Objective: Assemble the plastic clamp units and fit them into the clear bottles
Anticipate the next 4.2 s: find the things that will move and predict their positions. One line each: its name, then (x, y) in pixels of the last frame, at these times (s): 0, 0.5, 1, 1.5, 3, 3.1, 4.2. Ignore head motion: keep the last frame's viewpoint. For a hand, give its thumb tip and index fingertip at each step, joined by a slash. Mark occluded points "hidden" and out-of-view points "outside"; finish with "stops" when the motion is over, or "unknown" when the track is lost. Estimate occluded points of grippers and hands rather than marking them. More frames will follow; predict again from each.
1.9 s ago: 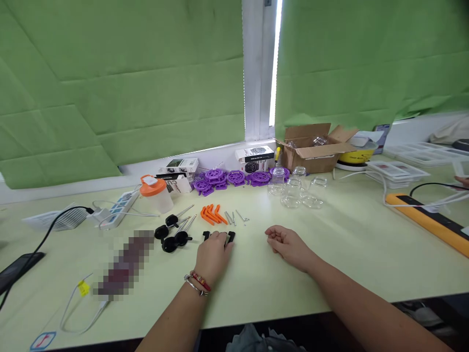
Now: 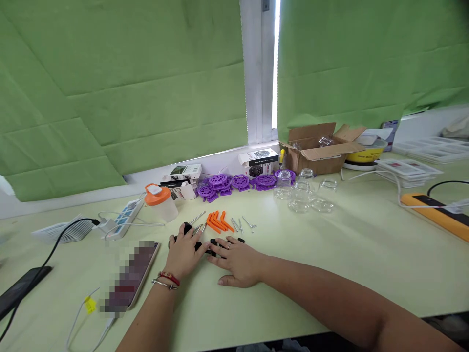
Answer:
black pump head with metal rod: (199, 246) (212, 248) (210, 252) (212, 251) (227, 226) (226, 225) (238, 231)
black pump head with metal rod: (172, 242) (184, 247) (182, 249) (180, 251) (185, 248) stops
orange plastic lever: hidden hidden hidden (225, 224) (260, 199) (258, 201) (243, 224)
black plastic tube sleeve: hidden (262, 241) (259, 251) stops
black plastic tube sleeve: (213, 244) (235, 248) (239, 251) stops
left hand: (207, 242)/(203, 232) (222, 242)/(214, 233) (206, 236)/(205, 233) (212, 258)/(216, 242) (234, 226)/(234, 220) (232, 226)/(231, 218) (245, 235)/(239, 217)
right hand: (218, 285)/(207, 258) (251, 287)/(232, 261) (252, 257)/(239, 236) (231, 229)/(231, 226) (274, 208)/(272, 205) (272, 210)/(271, 207) (256, 230)/(250, 229)

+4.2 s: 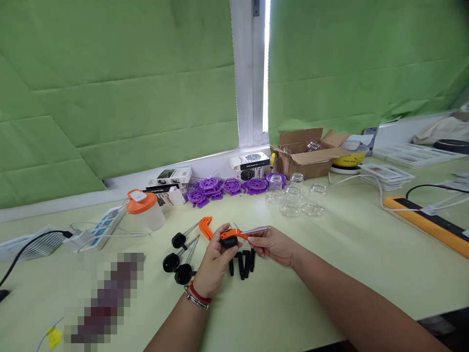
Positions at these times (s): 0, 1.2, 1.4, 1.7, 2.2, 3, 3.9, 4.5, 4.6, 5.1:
black pump head with metal rod: (229, 241) (213, 234) (213, 235) (219, 237) (228, 242) (223, 243) (221, 236) stops
orange plastic lever: (234, 233) (221, 224) (221, 225) (227, 228) (237, 235) hidden (227, 226) stops
black plastic tube sleeve: (252, 260) (252, 260) (252, 260) (252, 260) (252, 260) (252, 260) (262, 247) (244, 253) (244, 253) (238, 251)
small metal spring: hidden hidden (242, 220) (257, 200) (231, 228) hidden hidden (229, 246) stops
left hand: (237, 245)/(230, 225) (219, 231)/(214, 219) (220, 232)/(214, 219) (225, 234)/(221, 222) (236, 243)/(232, 225) (235, 241)/(234, 226) (224, 233)/(221, 225) (221, 232)/(223, 229) stops
right hand: (249, 239)/(242, 237) (241, 229)/(242, 228) (244, 221)/(246, 223) (259, 200)/(261, 204) (233, 222)/(229, 229) (221, 237)/(220, 244) (263, 251)/(260, 251) (243, 255)/(241, 256) stops

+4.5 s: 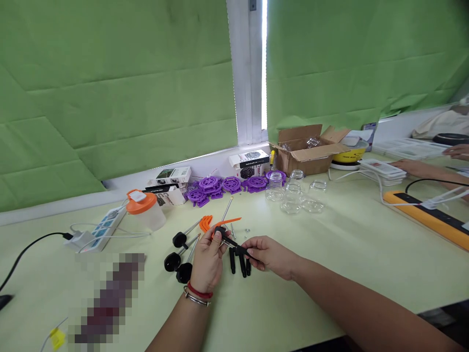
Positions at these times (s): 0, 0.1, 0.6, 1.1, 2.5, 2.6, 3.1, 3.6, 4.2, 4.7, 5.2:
black pump head with metal rod: (220, 233) (220, 233) (223, 234) (224, 234) (228, 231) (229, 232) (230, 232) (231, 232) (228, 233) (232, 234) (235, 240)
small metal spring: (230, 244) (230, 245) (229, 246) hidden (236, 237) (235, 237) (237, 238) (237, 238) (236, 238) hidden hidden
left hand: (221, 230)/(223, 227) (221, 230)/(224, 227) (224, 232)/(225, 227) (224, 233)/(222, 224) (257, 267)/(225, 218) (256, 268)/(225, 218) (257, 270)/(229, 222) (259, 267)/(230, 223) (258, 265)/(228, 223) (251, 259)/(232, 224) (257, 264)/(233, 224)
right hand: (244, 253)/(242, 254) (243, 252)/(241, 253) (241, 253)/(239, 254) (239, 253)/(239, 252) (243, 246)/(238, 257) (243, 246)/(237, 258) (242, 246)/(240, 260) (242, 245)/(239, 258) (245, 249)/(240, 257) (242, 250)/(251, 264) (241, 251)/(250, 265)

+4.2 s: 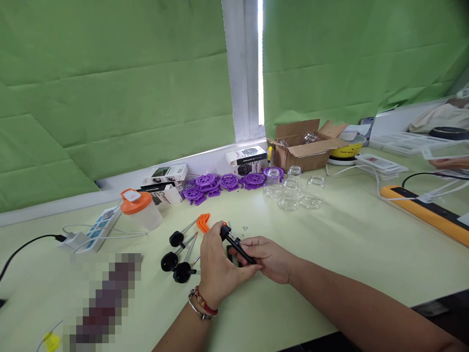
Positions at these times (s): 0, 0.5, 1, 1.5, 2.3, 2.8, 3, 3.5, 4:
black pump head with metal rod: (225, 232) (229, 233) (232, 239) (228, 236) (221, 238) (223, 241) (222, 241) (225, 245) (225, 245)
left hand: (255, 264)/(224, 221) (248, 257)/(228, 223) (255, 262)/(230, 222) (248, 259)/(224, 223) (246, 257)/(219, 225) (247, 259)/(221, 227) (245, 259)/(221, 227) (247, 263)/(225, 231) (248, 264)/(226, 232)
right hand: (241, 248)/(237, 256) (239, 249)/(248, 263) (238, 250)/(247, 263) (239, 248)/(242, 262) (248, 228)/(245, 228) (250, 227)/(249, 229) (246, 234)/(244, 235) (242, 251)/(238, 250) (243, 252)/(238, 250)

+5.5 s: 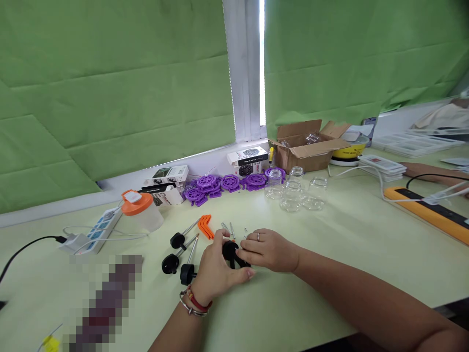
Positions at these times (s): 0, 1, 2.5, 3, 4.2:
right hand: (246, 257)/(240, 254) (247, 263)/(243, 261) (253, 267)/(244, 256) stops

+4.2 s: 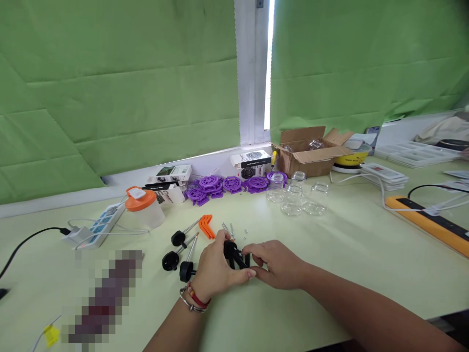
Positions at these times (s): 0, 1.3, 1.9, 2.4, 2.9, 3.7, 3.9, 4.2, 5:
black pump head with metal rod: (229, 249) (230, 250) (231, 242) (228, 234) (239, 204) (238, 210) stops
black pump head with metal rod: (186, 271) (186, 271) (186, 271) (186, 271) (186, 271) (190, 263) (195, 266) (199, 259) (194, 235)
black plastic tube sleeve: (239, 260) (240, 261) (241, 256) (243, 250) (253, 208) (257, 214) stops
left hand: (250, 271)/(233, 243) (251, 272)/(233, 245) (253, 272)/(232, 237) (255, 274)/(221, 220) (221, 239)/(212, 220) (199, 268)/(194, 254) (193, 277)/(199, 260) (196, 267)/(202, 256) (203, 242)/(199, 224)
right hand: (254, 271)/(243, 257) (253, 266)/(247, 257) (242, 260)/(248, 276) (249, 254)/(252, 270) (259, 211)/(261, 214) (252, 231)/(250, 232) (251, 237)/(246, 237) (248, 238)/(244, 236) (212, 234)/(216, 238)

